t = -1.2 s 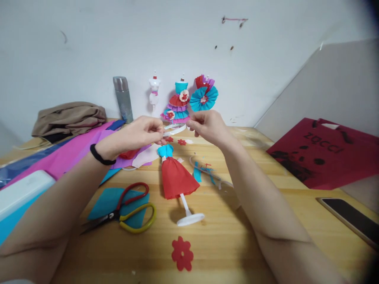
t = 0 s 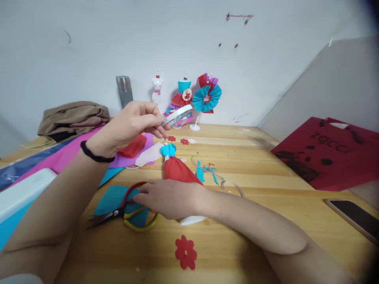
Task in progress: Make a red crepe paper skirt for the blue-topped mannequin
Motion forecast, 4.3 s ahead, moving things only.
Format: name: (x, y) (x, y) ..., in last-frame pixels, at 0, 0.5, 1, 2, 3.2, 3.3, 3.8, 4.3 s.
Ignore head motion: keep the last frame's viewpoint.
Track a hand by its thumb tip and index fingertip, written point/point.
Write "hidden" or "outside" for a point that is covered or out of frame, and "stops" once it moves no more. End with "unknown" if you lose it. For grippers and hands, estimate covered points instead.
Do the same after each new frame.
white tape roll: (178, 117) (178, 118) (164, 115) (166, 101) (186, 113) (192, 117) (196, 124) (196, 128)
red and yellow handled scissors: (124, 211) (128, 207) (180, 143) (191, 123) (207, 131) (213, 135) (234, 148) (234, 112)
small blue crepe paper piece: (118, 201) (125, 199) (132, 204) stops
left hand: (166, 120)/(160, 126) (169, 126)/(161, 127) (156, 120)/(152, 121) (154, 109)/(149, 112) (174, 121)/(170, 123) (181, 125)/(176, 127) (186, 129)/(181, 132) (187, 131)/(182, 136)
right hand: (157, 206)/(140, 208) (152, 205)/(134, 201) (178, 160)/(167, 147) (183, 106)/(182, 130) (197, 114)/(196, 136) (203, 119)/(203, 142) (218, 145)/(218, 154) (205, 130)/(214, 119)

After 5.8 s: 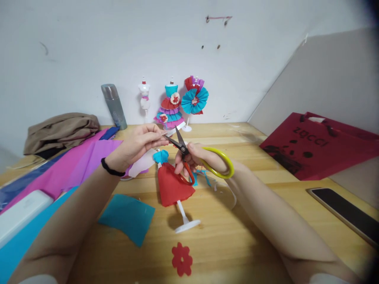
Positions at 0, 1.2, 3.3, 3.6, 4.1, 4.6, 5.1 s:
white tape roll: (176, 129) (177, 124) (162, 117) (174, 133) (178, 144) (189, 154) (193, 159)
red and yellow handled scissors: (189, 155) (185, 155) (195, 156) (193, 167) stops
left hand: (169, 134)/(159, 137) (172, 140)/(165, 143) (158, 131)/(150, 133) (169, 144)/(161, 146) (174, 152)/(167, 153) (171, 147)/(166, 149) (170, 145)/(163, 147)
right hand: (184, 140)/(179, 164) (181, 140)/(173, 159) (183, 158)/(193, 159) (189, 169)/(198, 166) (197, 137)/(184, 138) (203, 150)/(195, 154) (192, 154)/(193, 156)

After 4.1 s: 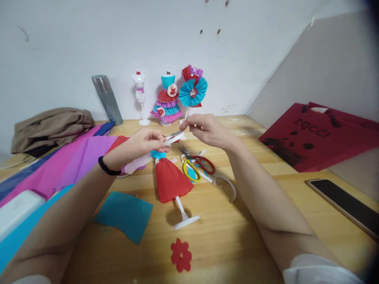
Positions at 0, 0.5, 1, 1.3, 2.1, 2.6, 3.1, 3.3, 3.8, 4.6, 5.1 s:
white tape roll: (175, 138) (187, 149) (191, 154) (188, 151) stops
short strip of white tape: hidden (166, 140) (164, 138) (167, 139) (158, 143) (160, 157) (161, 158) stops
left hand: (171, 147)/(163, 148) (168, 142)/(162, 144) (166, 140)/(159, 142) (168, 143)/(162, 144) (150, 147)/(142, 150) (153, 160)/(158, 160) (154, 161)/(157, 161) (155, 159)/(156, 160) (156, 161)/(156, 162) (157, 158)/(159, 159) (157, 158)/(160, 159)
right hand: (195, 130)/(181, 132) (202, 144)/(194, 149) (190, 149)/(191, 151) (170, 139)/(173, 141) (164, 140)/(172, 143) (160, 156)/(167, 158) (162, 157)/(167, 157) (162, 157)/(167, 157) (161, 157)/(166, 159) (162, 157)/(166, 158) (167, 156)/(167, 159)

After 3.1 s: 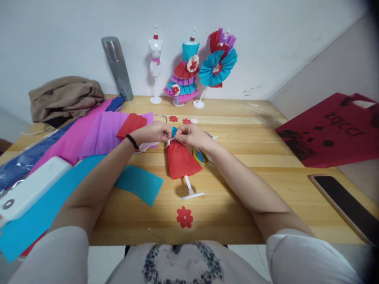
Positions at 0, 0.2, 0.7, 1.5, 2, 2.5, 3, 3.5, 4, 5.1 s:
left hand: (166, 141)/(168, 142) (166, 140)/(167, 141) (167, 142)/(167, 142) (168, 139)/(169, 140) (168, 139)/(171, 140) (170, 137)/(172, 140) (170, 141)/(173, 141) (172, 142)/(173, 142) (172, 141)/(173, 142) (173, 141)/(176, 143)
right hand: (174, 138)/(179, 139) (174, 138)/(179, 139) (173, 139)/(178, 140) (174, 138)/(177, 140) (178, 137)/(178, 141) (179, 138)/(177, 141) (178, 138)/(178, 142) (177, 139)/(182, 143) (176, 138)/(185, 142) (184, 140)/(184, 143)

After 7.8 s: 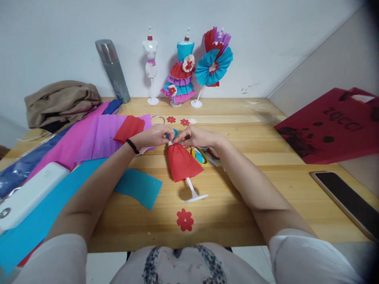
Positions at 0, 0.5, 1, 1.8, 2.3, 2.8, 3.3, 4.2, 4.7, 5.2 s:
short strip of white tape: (172, 143) (172, 144) (172, 143) (173, 143) hidden hidden hidden (180, 143) stops
left hand: (170, 141)/(170, 143) (166, 141)/(171, 148) (165, 139)/(169, 146) (164, 141)/(169, 148) (167, 144)/(176, 148) stops
right hand: (182, 147)/(173, 147) (181, 148)/(173, 146) (182, 148)/(173, 146) (181, 148)/(174, 145) (182, 148)/(177, 145) (182, 148)/(177, 144) (183, 148)/(177, 144) (186, 148)/(188, 147) (183, 143)/(187, 143) (183, 141)/(181, 136)

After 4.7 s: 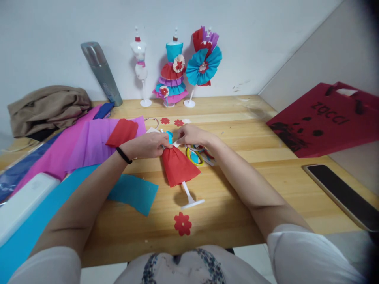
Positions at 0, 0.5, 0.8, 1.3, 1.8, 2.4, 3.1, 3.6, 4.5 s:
short strip of white tape: (175, 144) (175, 143) (174, 144) hidden hidden (168, 149) (168, 151) (168, 149) (169, 139)
left hand: (161, 148)/(170, 152) (161, 148)/(171, 152) (161, 148)/(171, 152) (163, 149)/(172, 152) (167, 152)/(170, 156) (159, 146)/(164, 152) (156, 149)/(167, 155) (156, 146)/(164, 152) (168, 143)/(160, 151)
right hand: (178, 144)/(182, 144) (178, 143)/(175, 138) (173, 142)/(172, 137) (169, 145)/(169, 138) (171, 144)/(169, 141) (174, 146)/(169, 149) (180, 151)/(175, 157) (182, 144)/(176, 147) (170, 140)/(185, 143)

